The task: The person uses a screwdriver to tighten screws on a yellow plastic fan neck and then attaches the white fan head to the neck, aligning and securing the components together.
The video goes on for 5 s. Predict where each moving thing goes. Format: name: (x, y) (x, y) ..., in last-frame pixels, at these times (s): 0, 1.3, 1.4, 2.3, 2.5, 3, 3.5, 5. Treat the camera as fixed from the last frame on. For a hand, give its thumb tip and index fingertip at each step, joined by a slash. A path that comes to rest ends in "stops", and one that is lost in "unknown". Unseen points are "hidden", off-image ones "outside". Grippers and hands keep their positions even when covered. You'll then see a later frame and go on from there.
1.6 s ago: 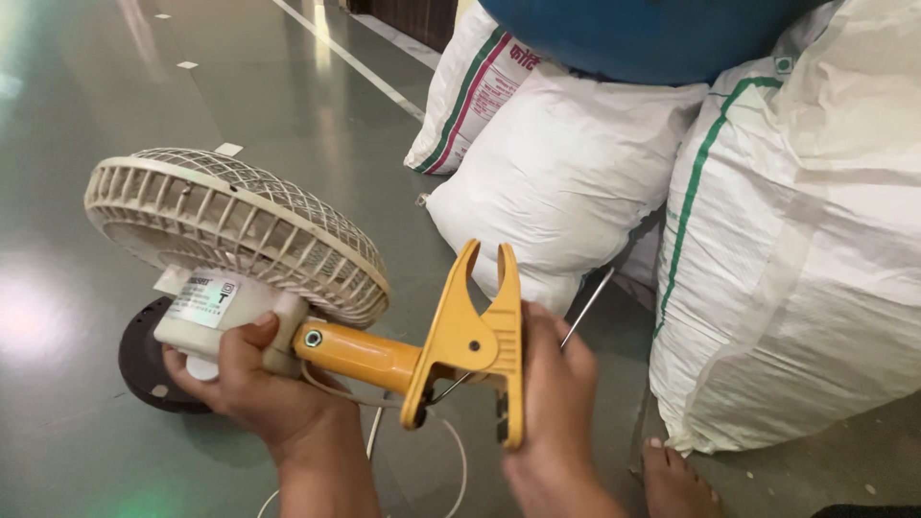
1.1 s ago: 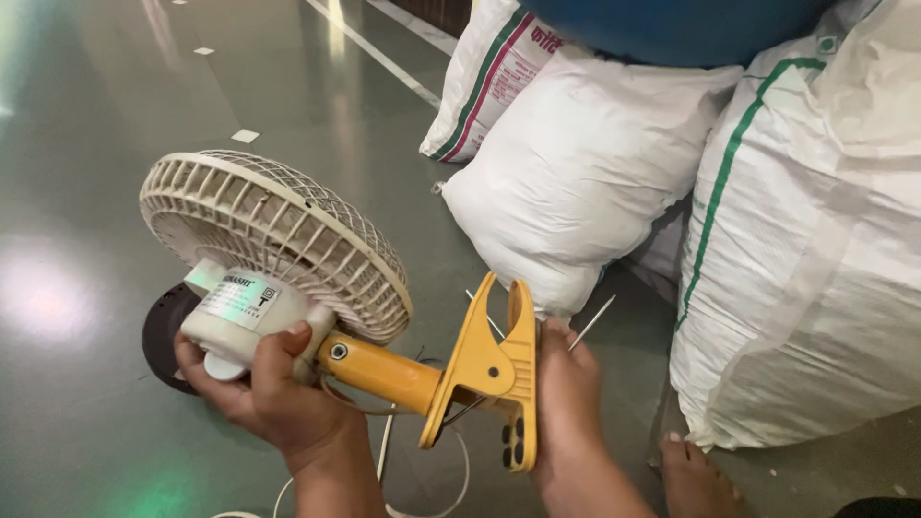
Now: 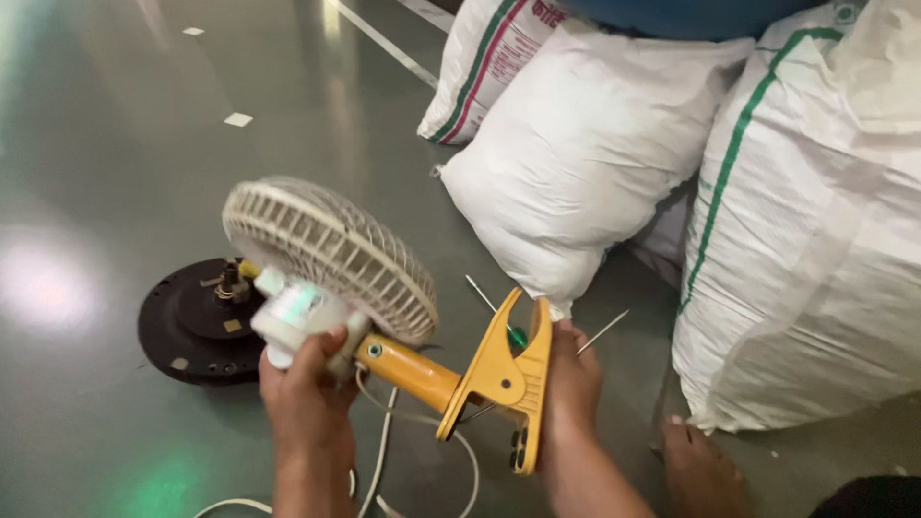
white fan with yellow neck and clamp: (338, 299) (375, 347) (370, 347) (371, 341) (365, 345) (346, 355) (350, 357) (333, 352)
black-handled screwdriver: (581, 350) (514, 307) (481, 321) (408, 360) (408, 363) (421, 366) hidden hidden
screw with white wing knob: hidden (470, 319) (451, 339) (417, 372) (418, 374) hidden hidden (367, 351)
left hand: (331, 335)/(301, 311) (403, 384)/(337, 378) (404, 385)/(342, 378) (402, 384)/(345, 382) (396, 385)/(356, 376) (375, 368)/(339, 394) (382, 369)/(334, 410) (352, 353)/(336, 385)
right hand: (564, 330)/(544, 336) (460, 333)/(468, 317) (437, 354)/(441, 337) (418, 381)/(413, 375) (415, 381)/(413, 374) (415, 385)/(417, 370) (414, 381)/(421, 368) (420, 499)/(437, 484)

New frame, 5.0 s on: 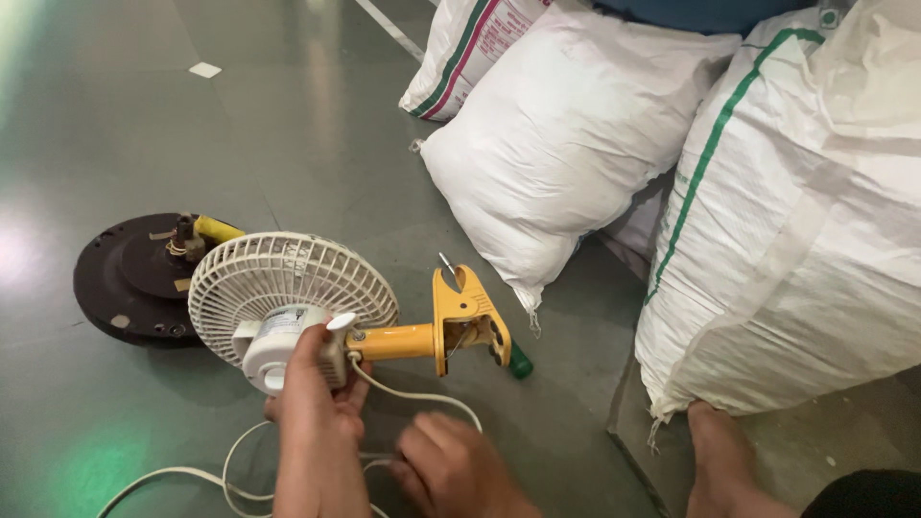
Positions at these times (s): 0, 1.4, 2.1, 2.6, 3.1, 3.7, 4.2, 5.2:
white fan with yellow neck and clamp: (305, 319) (323, 314) (327, 316) (325, 316) (328, 316) (333, 313) (332, 313) (320, 314)
screw with white wing knob: (341, 321) (387, 324) (393, 331) (397, 337) (383, 334) (386, 339) (382, 341) (386, 331)
left hand: (326, 322)/(306, 354) (358, 331)/(292, 368) (357, 329)/(306, 353) (360, 330)/(308, 350) (362, 329)/(317, 343) (369, 329)/(321, 343) (366, 332)/(314, 349) (355, 322)/(326, 370)
right hand: (389, 469)/(407, 455) (390, 339)/(387, 318) (371, 334)/(387, 326) (406, 338)/(388, 327) (377, 344)/(385, 315) (386, 340)/(399, 322) (377, 345)/(405, 337) (395, 344)/(377, 311)

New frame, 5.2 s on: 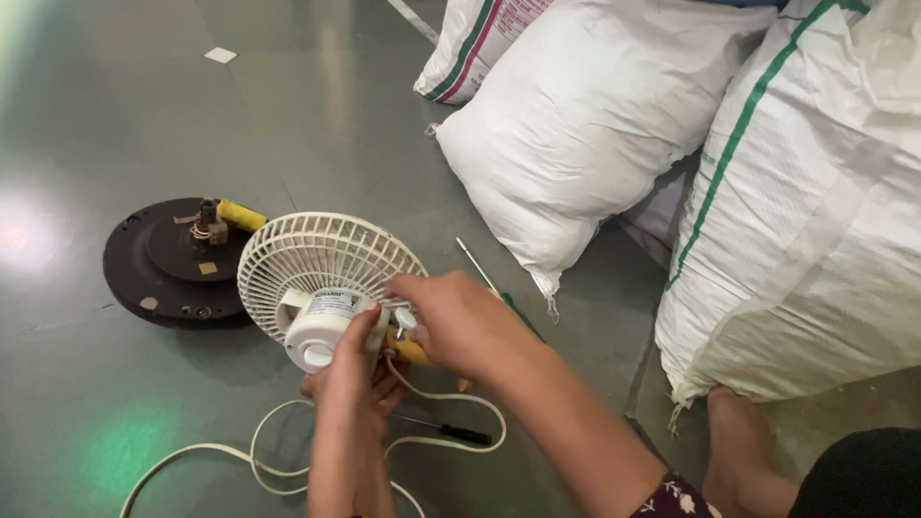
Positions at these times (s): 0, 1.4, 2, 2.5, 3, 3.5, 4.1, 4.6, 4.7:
white fan with yellow neck and clamp: (338, 301) (336, 310) (337, 309) (339, 303) (343, 300) (346, 297) (347, 293) (364, 293) (373, 287)
left hand: (373, 309)/(344, 357) (374, 325)/(370, 344) (376, 323)/(380, 331) (382, 323)/(378, 332) (383, 324)/(369, 332) (383, 324)/(372, 333) (382, 319)/(367, 325) (387, 308)/(386, 327) (373, 297)/(375, 332)
right hand: (414, 331)/(395, 298) (400, 351)/(409, 322) (415, 334)/(392, 318) (403, 332)/(409, 298) (419, 324)/(413, 308) (403, 335)/(406, 316) (412, 333)/(411, 308) (424, 339)/(415, 328) (427, 343)/(415, 325)

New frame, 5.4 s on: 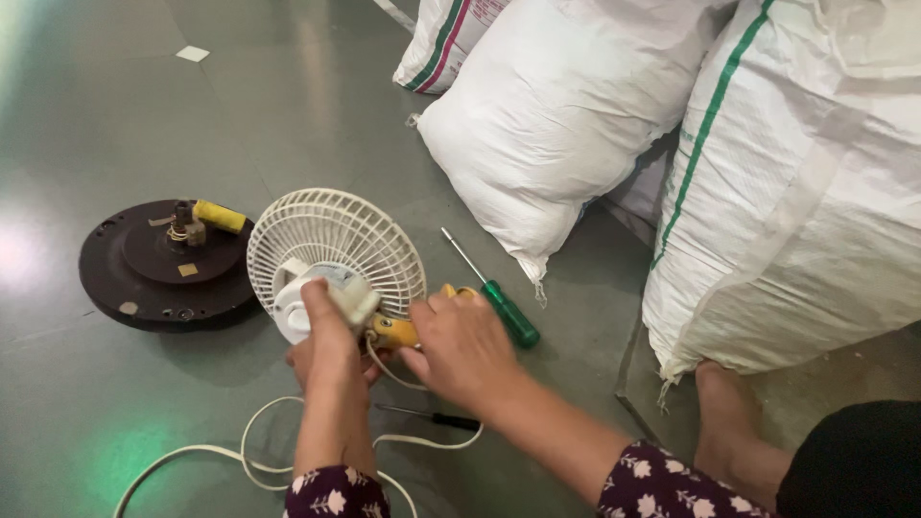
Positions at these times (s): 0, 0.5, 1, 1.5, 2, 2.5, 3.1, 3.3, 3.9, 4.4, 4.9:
white fan with yellow neck and clamp: (341, 285) (348, 283) (364, 266) (341, 283) (338, 293) (349, 297) (329, 301) (331, 297) (328, 303) (330, 299) (302, 295)
screw with white wing knob: hidden hidden hidden hidden hidden (405, 349) (397, 352) (403, 348) (392, 354) (398, 321) hidden
left hand: (316, 274)/(332, 332) (299, 281)/(345, 309) (371, 253)/(291, 309) (348, 280)/(306, 337) (324, 297)/(320, 325) (356, 300)/(330, 340) (328, 300)/(338, 319) (330, 299)/(329, 331) (333, 307)/(325, 347) (330, 303)/(329, 338) (302, 295)/(315, 301)
right hand: (405, 357)/(421, 326) (410, 378)/(443, 351) (411, 359)/(449, 343) (407, 362)/(447, 346) (400, 372)/(443, 356) (395, 343)/(403, 333) (388, 342)/(387, 332) (383, 342)/(391, 328) (393, 314)/(404, 313) (388, 331)/(398, 321) (415, 441)/(420, 419)

